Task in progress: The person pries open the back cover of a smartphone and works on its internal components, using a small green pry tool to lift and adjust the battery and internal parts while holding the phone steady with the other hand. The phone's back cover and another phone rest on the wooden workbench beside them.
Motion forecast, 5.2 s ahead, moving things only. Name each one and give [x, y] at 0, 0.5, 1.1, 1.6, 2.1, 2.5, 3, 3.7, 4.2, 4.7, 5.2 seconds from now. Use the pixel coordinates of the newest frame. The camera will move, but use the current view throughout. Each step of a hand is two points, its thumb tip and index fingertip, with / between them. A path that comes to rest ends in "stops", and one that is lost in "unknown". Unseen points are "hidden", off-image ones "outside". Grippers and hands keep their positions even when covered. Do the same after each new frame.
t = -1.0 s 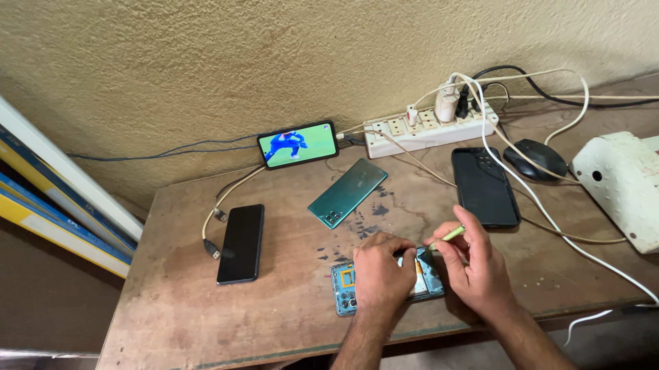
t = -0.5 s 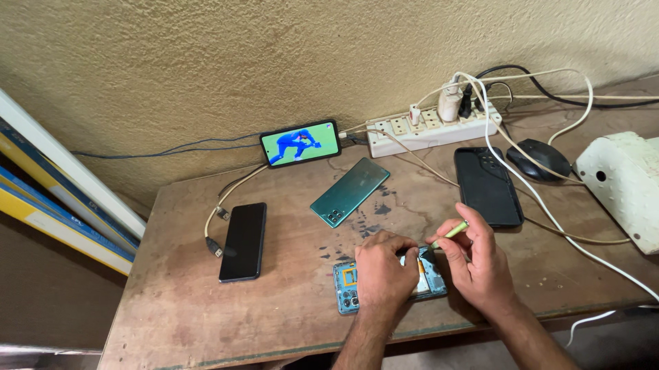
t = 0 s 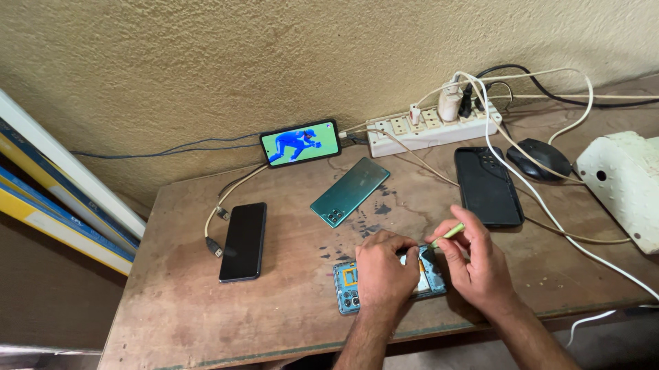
small green screwdriver-like pry tool: [448, 235] [418, 233] [427, 234] [470, 245] [457, 249] [456, 248] [454, 244] [455, 241] [454, 242] [448, 235] [449, 236]
left hand: [416, 250]/[413, 246] [414, 252]/[412, 247] [416, 253]/[414, 248] [413, 250]/[411, 248] [412, 250]/[409, 248] [415, 254]/[412, 245] [409, 255]/[411, 260] [409, 256]/[411, 255] [427, 312]/[410, 244] [435, 301]/[400, 244] [443, 301]/[400, 247]
right hand: [440, 242]/[456, 208] [416, 241]/[400, 213] [426, 233]/[417, 213] [482, 233]/[485, 209] [467, 241]/[468, 222] [466, 242]/[466, 222] [454, 237]/[465, 211] [456, 235]/[466, 208] [455, 236]/[464, 209] [444, 225]/[454, 198] [448, 221]/[456, 195]

